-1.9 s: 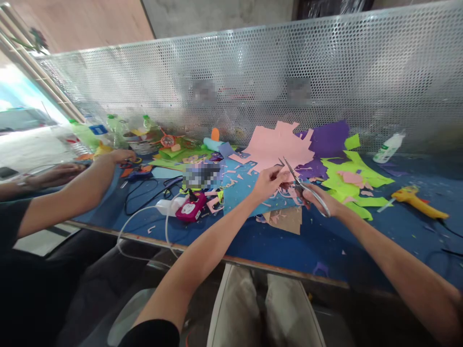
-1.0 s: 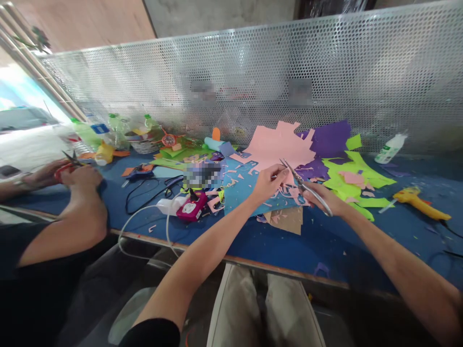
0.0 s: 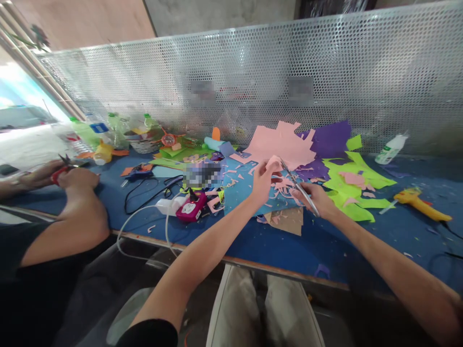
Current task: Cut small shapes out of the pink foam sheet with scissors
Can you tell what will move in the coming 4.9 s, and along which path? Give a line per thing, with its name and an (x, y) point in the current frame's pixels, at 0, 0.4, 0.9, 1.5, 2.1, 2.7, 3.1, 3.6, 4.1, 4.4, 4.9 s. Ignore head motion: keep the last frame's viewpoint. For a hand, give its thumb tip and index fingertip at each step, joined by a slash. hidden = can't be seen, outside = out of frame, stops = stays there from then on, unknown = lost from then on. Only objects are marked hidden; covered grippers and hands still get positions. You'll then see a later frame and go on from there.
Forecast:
silver metal scissors: (297, 186) (297, 187) (297, 185) (299, 186) (300, 187) (305, 178) (302, 185) (302, 186) (301, 183) (311, 175) (318, 175)
small pink foam piece: (274, 163) (273, 163) (277, 169) (281, 172) (282, 172) (279, 169) (280, 170) (282, 171) (282, 169) (280, 166) (294, 184)
left hand: (278, 164)/(277, 166) (279, 162)/(276, 167) (286, 166)/(285, 171) (290, 170)/(289, 175) (293, 172)/(289, 177) (288, 170)/(287, 176) (290, 170)/(285, 178) (290, 173)/(283, 183) (290, 171)/(286, 181) (287, 167)/(288, 174) (298, 189)/(289, 195)
right hand: (292, 192)/(300, 199) (292, 193)/(299, 199) (294, 191)/(296, 199) (298, 194)/(297, 197) (301, 195)/(300, 200) (301, 186)/(314, 195) (299, 193)/(302, 196) (300, 194)/(302, 199) (294, 192)/(307, 198) (303, 184)/(309, 190) (302, 181)/(296, 182)

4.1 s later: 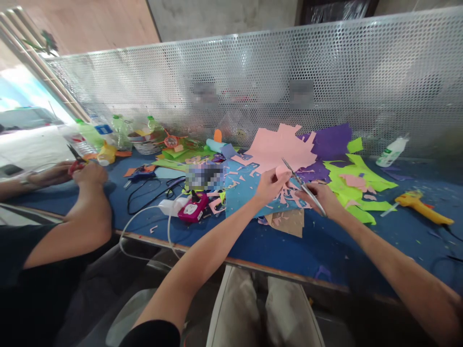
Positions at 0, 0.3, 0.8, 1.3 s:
silver metal scissors: (302, 185) (312, 177) (319, 177) hidden
small pink foam piece: (283, 171) (281, 168) (295, 186) (295, 186)
left hand: (291, 173)/(287, 183) (288, 169)/(289, 176) (299, 191)/(290, 196) (297, 187)/(293, 193)
right hand: (295, 194)/(308, 200) (304, 186)/(310, 192) (303, 183)/(298, 184) unknown

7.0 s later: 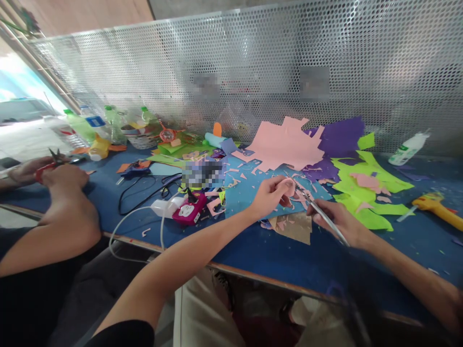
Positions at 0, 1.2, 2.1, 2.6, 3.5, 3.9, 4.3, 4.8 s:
silver metal scissors: (314, 205) (312, 205) (318, 199) (331, 190) (313, 204) stops
small pink foam piece: (289, 187) (291, 190) (289, 190) (303, 206) (293, 181) stops
left hand: (295, 180)/(292, 194) (296, 185)/(293, 198) (295, 185)/(293, 199) (312, 211)/(301, 217) (299, 183)/(295, 197) (302, 184)/(291, 205) (302, 186)/(295, 206) (302, 185)/(298, 204)
right hand: (311, 216)/(311, 217) (316, 219)/(310, 219) (318, 212)/(316, 213) (311, 206)/(317, 205) (308, 217)/(311, 218) (311, 217)/(310, 220) (317, 219)/(314, 222) (309, 218)/(320, 222)

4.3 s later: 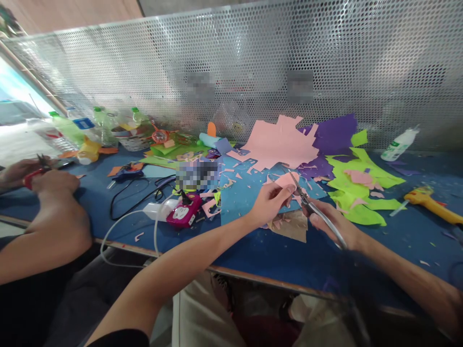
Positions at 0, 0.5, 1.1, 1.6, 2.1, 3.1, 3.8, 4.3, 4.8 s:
silver metal scissors: (309, 203) (310, 203) (327, 186) (336, 185) (315, 200) hidden (312, 204) (311, 205) (319, 192)
small pink foam piece: (287, 182) (287, 182) (298, 196) (304, 193) (282, 165) (293, 178) (294, 179) (295, 180) (287, 176)
left hand: (297, 185)/(290, 205) (296, 184)/(293, 203) (296, 200)/(280, 207) (300, 197)/(292, 209) (277, 171)/(278, 183) (289, 181)/(286, 195) (289, 182)/(287, 197) (290, 183)/(287, 198) (284, 178)/(278, 191)
right hand: (312, 218)/(310, 220) (305, 217)/(315, 220) (311, 200)/(312, 202) (313, 195)/(321, 197) (307, 210)/(312, 211) unknown

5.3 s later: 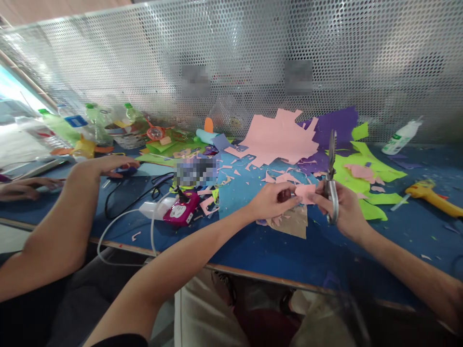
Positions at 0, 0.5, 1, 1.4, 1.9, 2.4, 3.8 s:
silver metal scissors: (331, 178) (333, 177) (336, 175) (350, 171) (345, 171) (329, 178) (312, 198)
small pink foam piece: (305, 194) (307, 193) (306, 192) (320, 181) (317, 181) (305, 194) (294, 192)
left hand: (303, 200)/(293, 202) (305, 199)/(293, 200) (305, 196)/(294, 200) (295, 187)/(285, 192) (292, 183)/(291, 182) (301, 193)/(297, 199) (298, 185)/(292, 193)
right hand: (310, 195)/(318, 194) (311, 193)/(320, 192) (311, 193)/(320, 190) (323, 184)/(331, 183) (319, 185)/(327, 185) (310, 195)/(317, 191) (314, 213)/(317, 213)

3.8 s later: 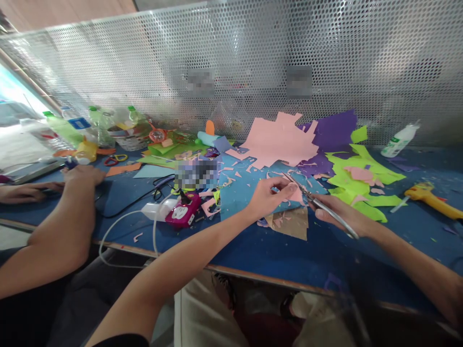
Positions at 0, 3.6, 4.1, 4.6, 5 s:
silver metal scissors: (313, 200) (320, 193) (314, 202) (311, 203) (310, 203)
right hand: (314, 214)/(317, 214) (318, 204)/(322, 208) (315, 213)/(305, 210) (311, 214)/(308, 220) (307, 217)/(310, 225)

